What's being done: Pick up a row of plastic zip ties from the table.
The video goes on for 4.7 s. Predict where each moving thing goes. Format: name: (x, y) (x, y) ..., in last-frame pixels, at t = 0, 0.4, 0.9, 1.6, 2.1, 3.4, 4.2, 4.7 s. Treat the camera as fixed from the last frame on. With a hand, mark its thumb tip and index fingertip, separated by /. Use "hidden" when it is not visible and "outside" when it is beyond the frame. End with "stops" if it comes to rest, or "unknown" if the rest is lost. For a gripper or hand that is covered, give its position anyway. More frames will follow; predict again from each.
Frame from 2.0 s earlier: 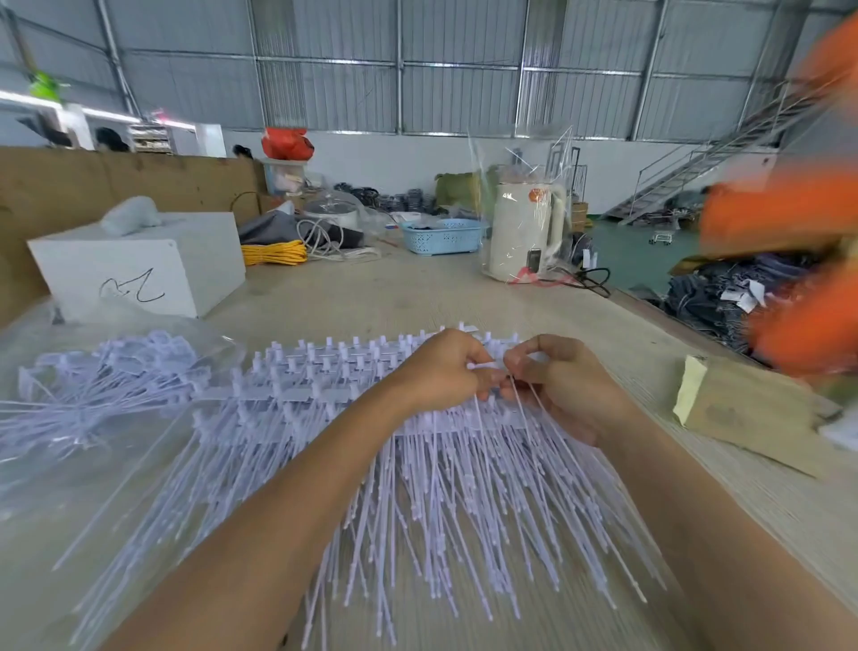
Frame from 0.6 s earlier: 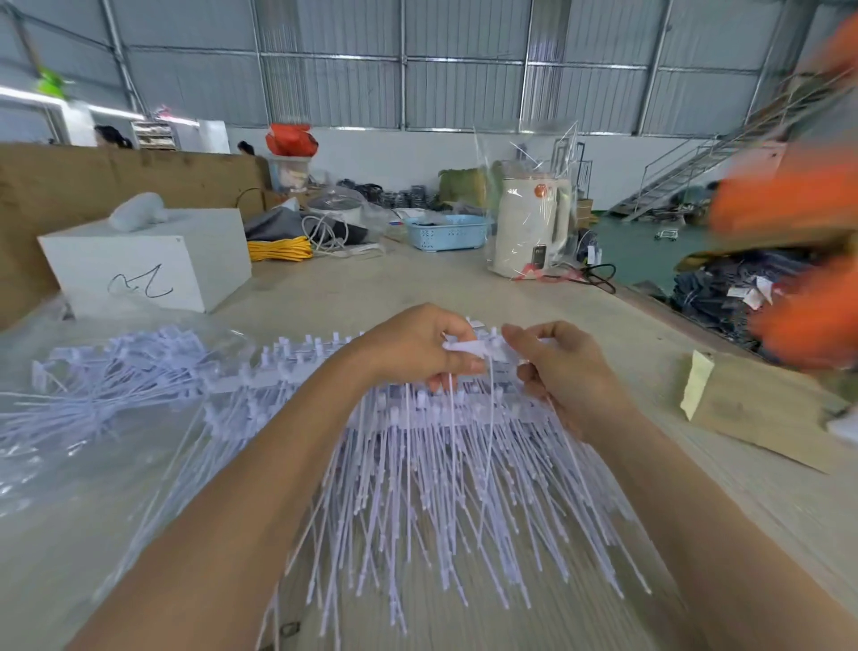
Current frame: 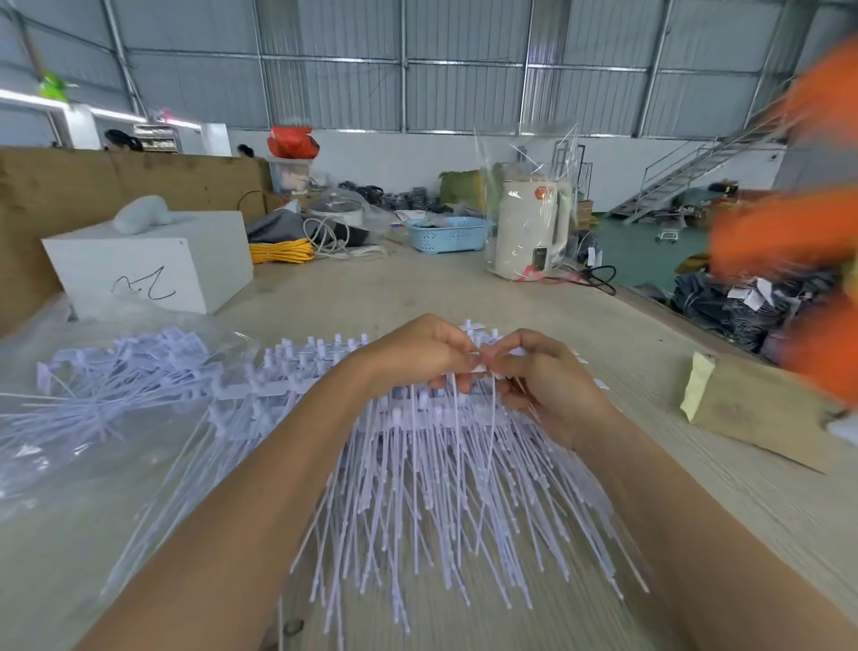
row of white plastic zip ties: (476, 378) (463, 365) (453, 363) (442, 361) (437, 356) (440, 359) (442, 362) (439, 355)
left hand: (481, 357)/(481, 376) (469, 341)/(474, 358) (458, 331)/(451, 348) (422, 366)/(436, 340) (432, 351)/(431, 341) (434, 342)/(438, 351) (435, 362)/(459, 347) (427, 365)/(437, 344)
right hand: (479, 354)/(490, 357) (473, 341)/(490, 341) (457, 326)/(461, 335) (490, 292)/(507, 313) (451, 308)/(452, 344) (444, 325)/(456, 333) (557, 259)/(567, 282) (471, 317)/(484, 320)

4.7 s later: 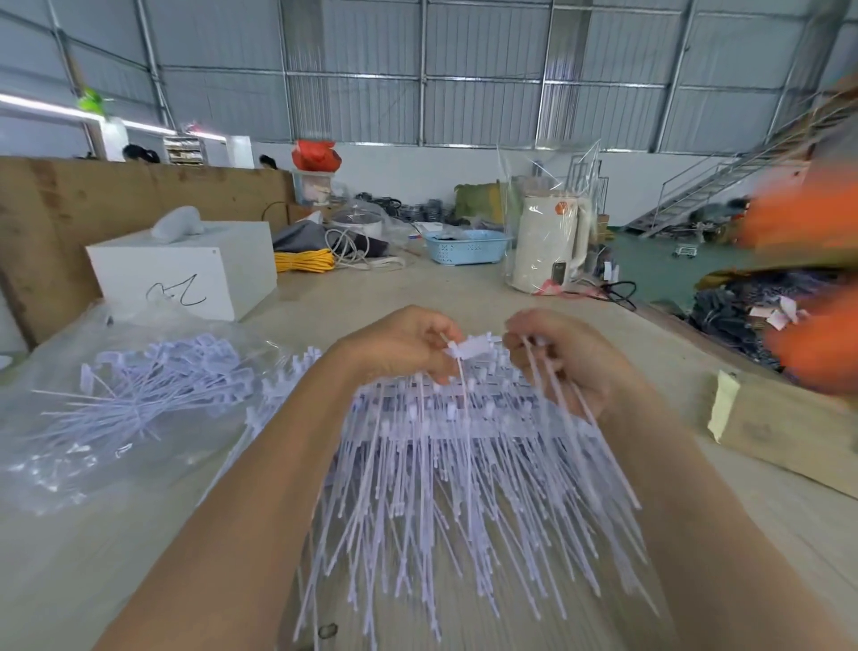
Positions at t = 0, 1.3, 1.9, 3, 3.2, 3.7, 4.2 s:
row of white plastic zip ties: (469, 368) (467, 384) (471, 375) (457, 350) (472, 365) (478, 359) (443, 354)
left hand: (457, 377)/(467, 356) (466, 357)/(472, 373) (455, 369)/(458, 375) (478, 326)/(477, 313) (488, 346)/(486, 320) (494, 336)/(498, 289) (399, 312)/(362, 292)
right hand: (503, 331)/(516, 334) (476, 353)/(487, 358) (468, 365)/(477, 360) (502, 326)/(504, 335) (497, 311)/(498, 334) (495, 327)/(505, 337) (480, 338)/(484, 357)

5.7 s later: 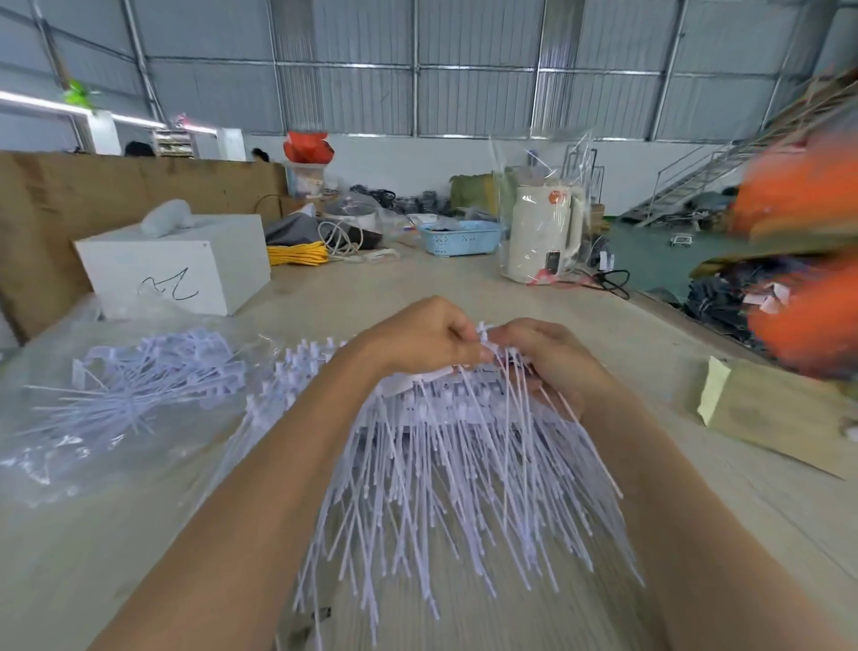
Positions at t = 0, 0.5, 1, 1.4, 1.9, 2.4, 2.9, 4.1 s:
row of white plastic zip ties: (491, 376) (483, 372) (468, 358) (472, 348) (551, 327) (533, 309) (520, 271) (462, 312)
left hand: (495, 355)/(481, 360) (468, 344)/(476, 358) (443, 344)/(455, 347) (452, 335)/(456, 337) (455, 340)/(463, 353) (535, 268)/(555, 297) (534, 270)/(544, 302) (490, 311)/(485, 315)
right hand: (487, 339)/(489, 348) (477, 340)/(481, 352) (460, 338)/(468, 338) (468, 320)/(465, 316) (560, 269)/(545, 281) (508, 233)/(511, 245) (502, 189)/(508, 218) (517, 221)/(450, 223)

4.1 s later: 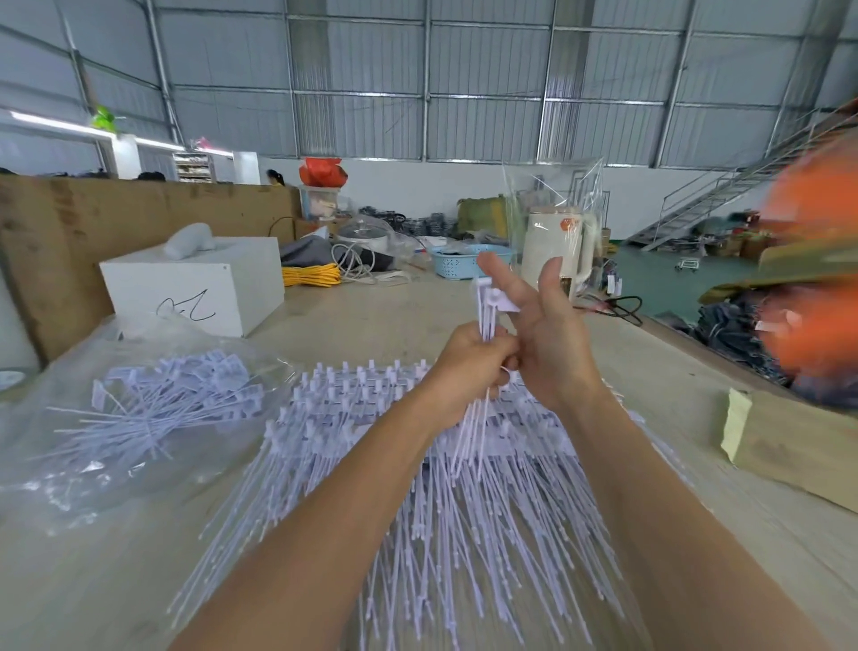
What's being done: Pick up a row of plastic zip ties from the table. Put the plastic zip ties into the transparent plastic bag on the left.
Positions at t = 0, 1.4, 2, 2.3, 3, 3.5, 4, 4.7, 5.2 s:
row of white plastic zip ties: (485, 342) (392, 356) (134, 400) (147, 393) hidden hidden hidden hidden hidden
short row of white plastic zip ties: hidden hidden hidden hidden hidden (402, 431) (473, 421) (485, 394) (496, 416)
transparent plastic bag: (150, 411) (150, 411) (154, 404) (163, 402) (150, 381) (149, 392) stops
left hand: (513, 342)/(509, 346) (376, 354)/(391, 375) (86, 414)/(108, 430) (147, 418)/(138, 413) (208, 409)/(182, 374) (325, 358)/(337, 351) (484, 416)/(461, 416) (505, 389)/(491, 373) (497, 390)/(470, 399)
right hand: (545, 256)/(474, 254) (390, 317)/(394, 309) (203, 387)/(234, 385) (260, 397)/(267, 373) (255, 398)/(258, 362) (439, 350)/(437, 354) (502, 396)/(501, 406) (513, 349)/(511, 379) (503, 377)/(509, 402)

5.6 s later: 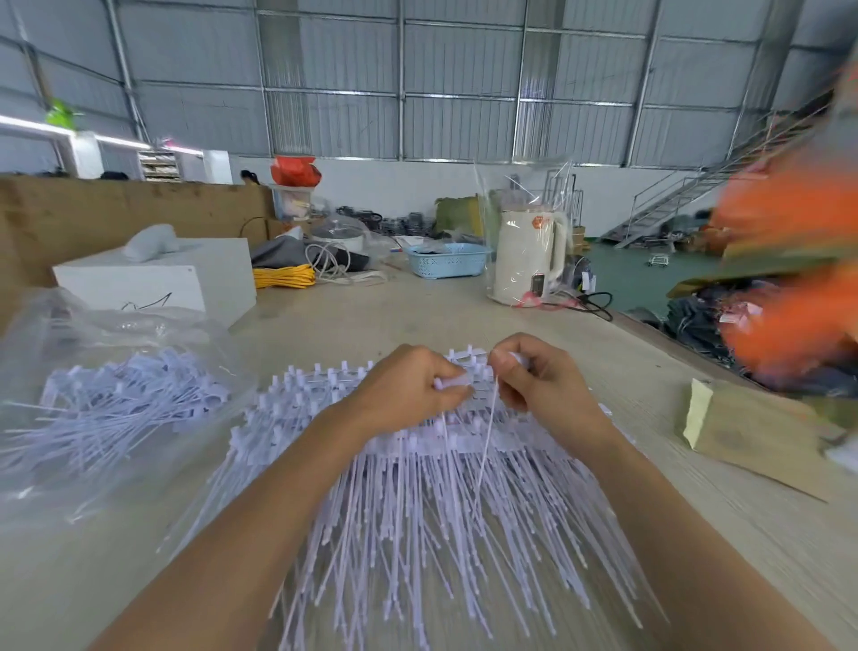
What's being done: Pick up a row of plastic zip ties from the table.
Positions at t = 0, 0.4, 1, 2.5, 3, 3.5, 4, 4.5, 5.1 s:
short row of white plastic zip ties: (459, 397) (446, 383) (465, 402) (463, 406) (466, 398) (435, 379) (472, 387) (467, 407) (481, 378)
left hand: (467, 389)/(448, 402) (477, 374)/(464, 350) (494, 384)/(480, 340) (475, 384)/(467, 378) (477, 382)/(459, 405) (476, 361)/(467, 355) (508, 395)/(481, 330) (498, 391)/(473, 314) (479, 364)/(487, 334)
right hand: (491, 351)/(494, 369) (560, 312)/(552, 313) (473, 340)/(477, 369) (475, 375)/(476, 380) (475, 371)/(477, 380) (605, 309)/(596, 315) (498, 363)/(491, 382) (469, 338)/(459, 371) (492, 335)/(501, 370)

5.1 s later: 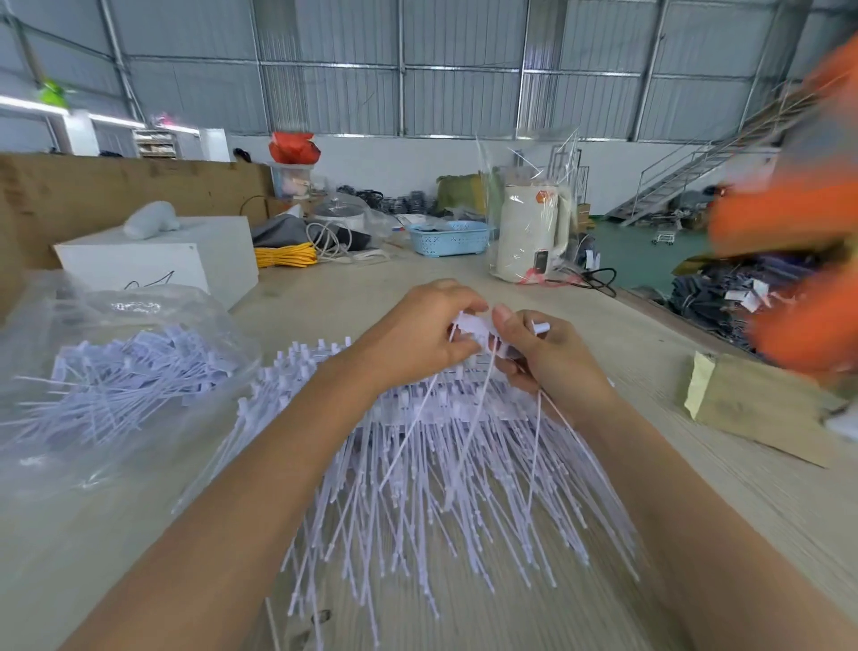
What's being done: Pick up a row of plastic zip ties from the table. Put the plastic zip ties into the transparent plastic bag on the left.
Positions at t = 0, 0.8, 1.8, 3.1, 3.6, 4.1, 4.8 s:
short row of white plastic zip ties: (483, 349) (578, 333) (500, 362) (499, 291) (233, 319) (107, 371) hidden
transparent plastic bag: (118, 376) (118, 376) (118, 376) (118, 376) (118, 376) (130, 369) (130, 362)
left hand: (480, 335)/(488, 306) (465, 309)/(462, 305) (474, 318)/(476, 271) (512, 263)/(513, 282) (238, 331)/(240, 337) (55, 381)/(73, 371) (186, 379)/(139, 340)
right hand: (493, 306)/(502, 340) (574, 280)/(572, 288) (479, 313)/(477, 326) (495, 206)/(486, 220) (218, 264)/(226, 284) (215, 364)/(229, 329) (253, 360)/(246, 309)

